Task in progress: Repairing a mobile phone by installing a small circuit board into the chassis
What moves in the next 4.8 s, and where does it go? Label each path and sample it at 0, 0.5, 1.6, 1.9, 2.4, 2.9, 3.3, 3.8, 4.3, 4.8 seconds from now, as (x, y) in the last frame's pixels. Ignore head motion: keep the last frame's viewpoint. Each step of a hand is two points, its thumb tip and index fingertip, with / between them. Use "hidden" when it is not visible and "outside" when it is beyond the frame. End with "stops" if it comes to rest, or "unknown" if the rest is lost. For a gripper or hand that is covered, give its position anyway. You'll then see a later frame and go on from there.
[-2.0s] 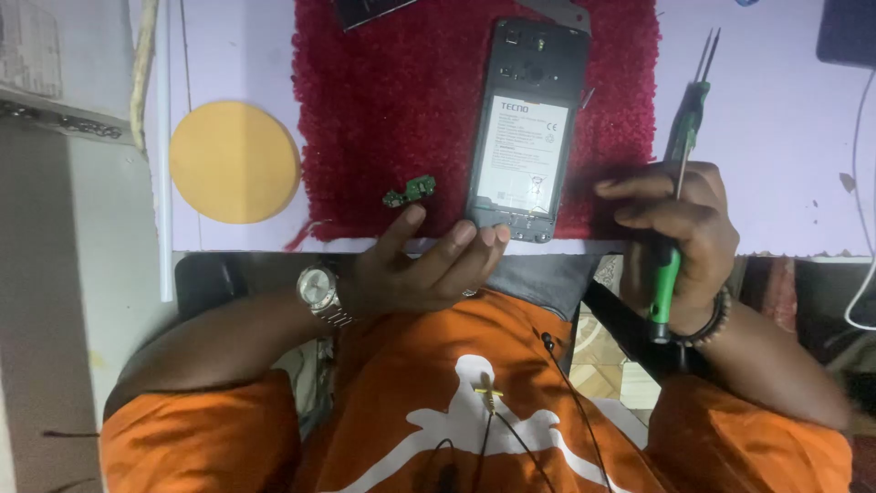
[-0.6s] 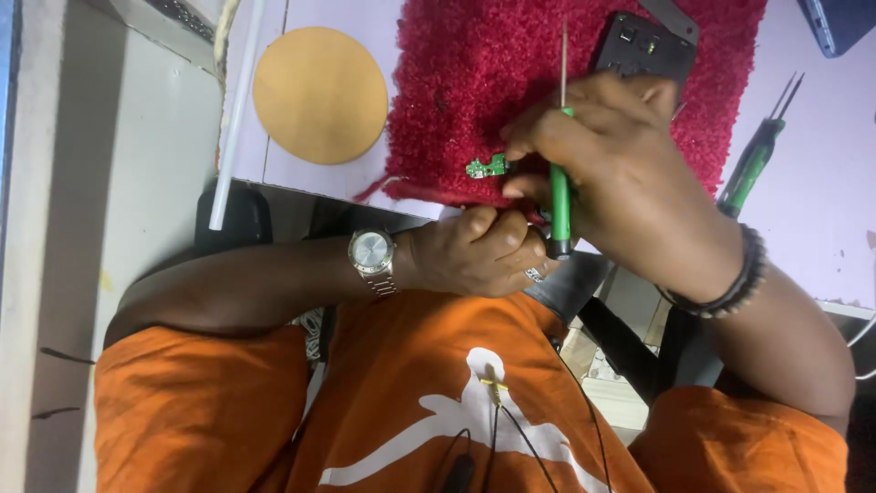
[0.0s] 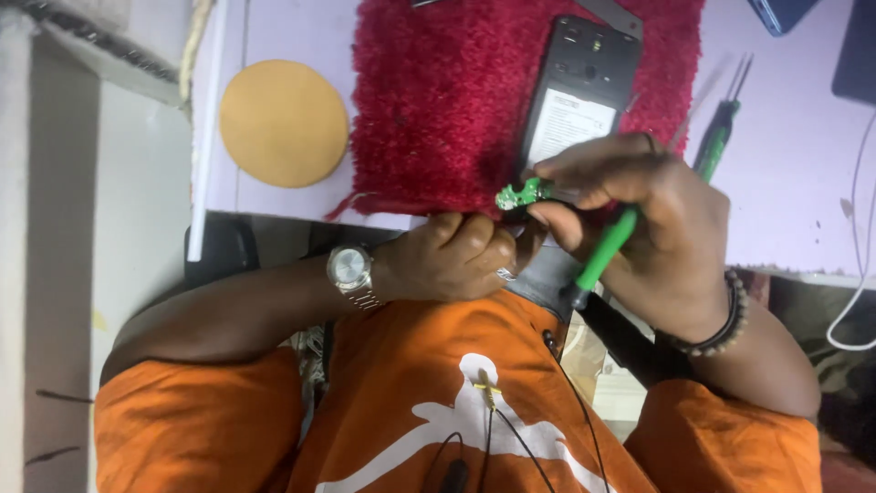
bright green circuit board: (521, 194) (609, 205) (605, 213) (605, 212) (605, 207) (604, 205) (606, 207) (621, 197) (629, 179) (624, 178)
green-handled screwdriver: (620, 230) (704, 259) (695, 264) (698, 261) (698, 254) (696, 252) (696, 255) (710, 244) (718, 226) (715, 220)
left hand: (508, 256)/(509, 243) (532, 229)/(543, 218) (535, 228)/(545, 222) (535, 225)/(542, 221) (533, 230)/(543, 221) (531, 230)/(544, 222) (533, 228)/(544, 222) (536, 227)/(544, 221) (548, 262)/(548, 224) (520, 227)/(523, 201)
right hand: (533, 220)/(590, 199) (616, 232)/(681, 236) (609, 241)/(665, 253) (613, 239)/(664, 251) (613, 231)/(674, 235) (613, 228)/(677, 237) (626, 227)/(673, 252) (632, 218)/(693, 224) (643, 193)/(717, 195) (637, 194)/(713, 196)

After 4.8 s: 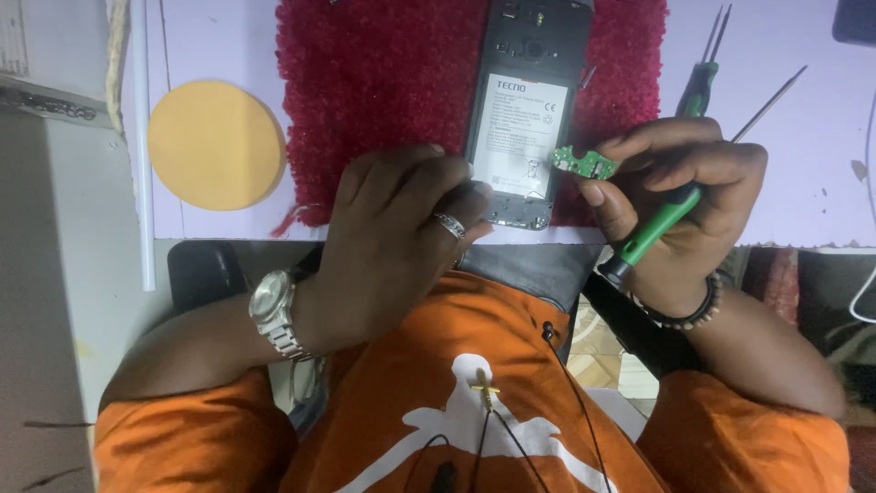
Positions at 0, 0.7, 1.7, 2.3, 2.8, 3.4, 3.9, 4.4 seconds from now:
bright green circuit board: (583, 163) (577, 169) (565, 182) (531, 215) (534, 216) (538, 214) (533, 215) (540, 212)
green-handled screwdriver: (677, 205) (671, 209) (660, 221) (625, 236) (632, 236) (632, 244) (632, 250) (637, 256)
dark gray plastic cover strip: (509, 211) hidden (434, 110) (433, 120) stops
left hand: (481, 224)/(472, 198) (477, 192)/(487, 187) (401, 131)/(407, 117) (409, 140)/(412, 138) (410, 147)/(411, 140) (417, 146)/(414, 143) (412, 148)/(414, 145) (407, 155)/(413, 145)
right hand: (593, 181)/(672, 178) (590, 187)/(665, 182) (573, 205)/(649, 195) (547, 244)/(588, 229) (548, 242)/(602, 230) (545, 240)/(605, 237) (541, 241)/(602, 244) (545, 243)/(605, 255)

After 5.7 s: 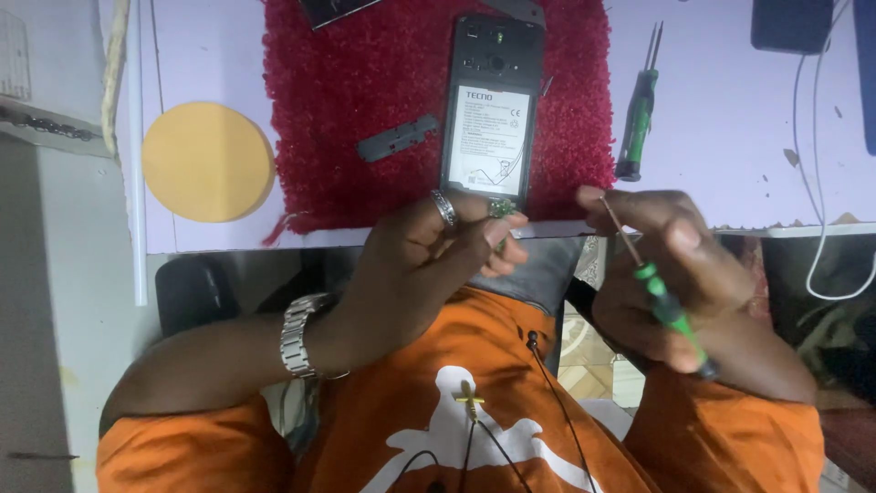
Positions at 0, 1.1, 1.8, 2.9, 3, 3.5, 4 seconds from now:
bright green circuit board: (501, 208) (515, 227) stops
green-handled screwdriver: (664, 297) (639, 300) (623, 315) (606, 328) (608, 327) (598, 328) (590, 328)
left hand: (497, 231)/(515, 224) (504, 248)/(532, 228) (503, 261)/(533, 222) stops
right hand: (684, 282)/(602, 219) (563, 276)/(581, 263) (552, 293)/(571, 279) (551, 293)/(557, 281) (551, 294)/(558, 282) (549, 300)/(557, 281) (553, 291)/(554, 279)

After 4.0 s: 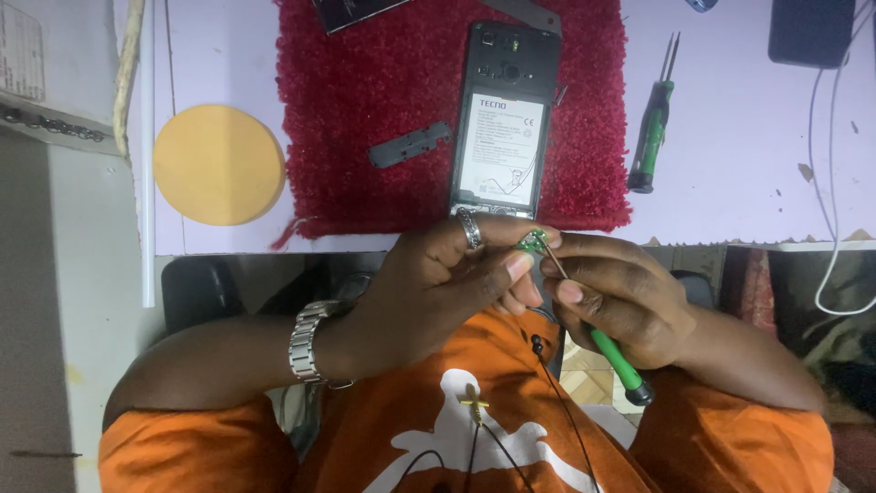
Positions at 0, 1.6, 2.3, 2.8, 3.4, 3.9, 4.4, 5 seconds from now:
bright green circuit board: (531, 242) (465, 174) (445, 169) (432, 165) (458, 172) (453, 169) (451, 169) (448, 175)
green-handled screwdriver: (602, 340) (611, 325) (584, 265) (608, 253) (586, 244) (576, 254) (556, 252) (588, 271)
left hand: (518, 270)/(549, 235) (458, 216)/(486, 169) (441, 211)/(427, 109) (458, 229)/(458, 203) (450, 223)/(483, 177) (465, 234)/(482, 166) (460, 237)/(477, 164) (454, 226)/(473, 169)
right hand: (565, 301)/(567, 289) (569, 285)/(581, 277) (534, 221)/(555, 226) (554, 204)/(570, 207) (527, 213)/(562, 203) (535, 210)/(552, 234) (534, 214)/(534, 210) (547, 228)/(565, 217)

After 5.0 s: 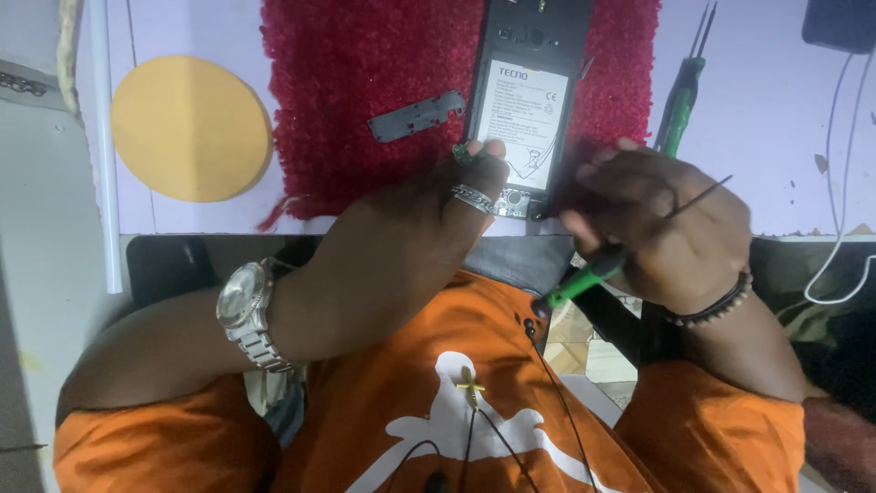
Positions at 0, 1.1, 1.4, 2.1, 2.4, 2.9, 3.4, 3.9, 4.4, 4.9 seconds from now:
bright green circuit board: (463, 155) (466, 159) (468, 162) (481, 165) (483, 167) (483, 165) (479, 167) (473, 180) (526, 225) (533, 246)
green-handled screwdriver: (605, 264) (544, 341) (535, 325) (522, 320) (521, 312) (561, 343) (542, 298) (617, 232) (634, 319) (641, 335)
dull green circuit board: (516, 203) (516, 203) (516, 203) (516, 203) (516, 203) (533, 217) (525, 217) (622, 108) stops
left hand: (465, 211)/(494, 150) (505, 214)/(502, 151) (506, 211)/(502, 154) (505, 192)/(505, 162) (508, 193)/(506, 169) (511, 196)/(506, 170) (504, 195)/(502, 168) (465, 222)/(506, 180) (513, 283)/(566, 220) (525, 304)/(568, 253)
right hand: (565, 217)/(583, 205) (518, 304)/(535, 269) (513, 288)/(534, 258) (504, 267)/(533, 262) (507, 260)/(537, 265) (529, 292)/(539, 274) (510, 243)/(542, 247) (602, 183)/(633, 163) (592, 260)/(581, 281) (580, 283)/(583, 301)

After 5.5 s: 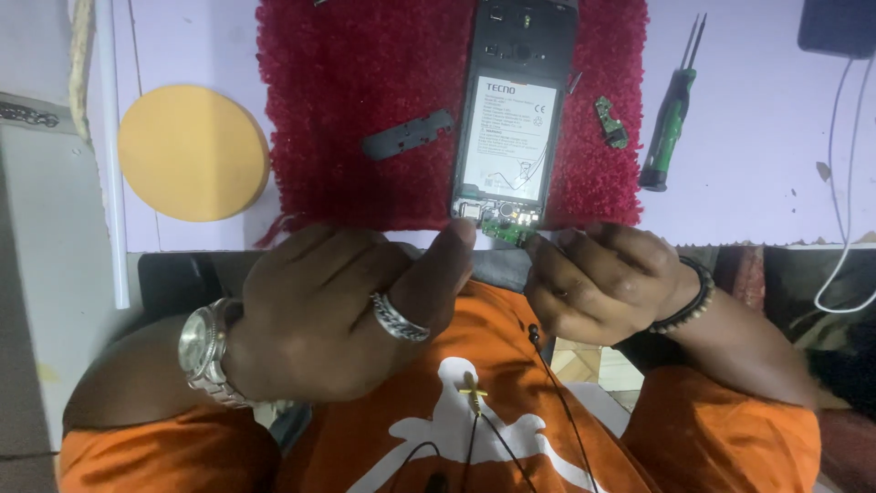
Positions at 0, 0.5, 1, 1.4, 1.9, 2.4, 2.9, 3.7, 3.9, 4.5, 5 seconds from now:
bright green circuit board: (506, 233) (507, 218) stops
green-handled screwdriver: hidden hidden hidden hidden (593, 339) (585, 332) (615, 315) (584, 314) (584, 319) (645, 298) (675, 261)
left hand: (455, 256)/(459, 229) (498, 267)/(501, 227) (527, 312)/(494, 232) (529, 304)/(497, 230) (532, 285)/(500, 217) (531, 282)/(498, 218) (532, 280)/(498, 219) (536, 280)/(500, 218) (532, 280)/(500, 219) (524, 279)/(501, 217) (399, 159)/(401, 85)
right hand: (536, 319)/(540, 283) (542, 289)/(546, 284) (531, 296)/(541, 284) (530, 316)/(567, 295) (521, 352)/(579, 290) (510, 332)/(567, 285) (567, 288)/(602, 267) (537, 284)/(557, 266) (544, 286)/(559, 266) (588, 266)/(597, 263) (624, 213)/(625, 203)

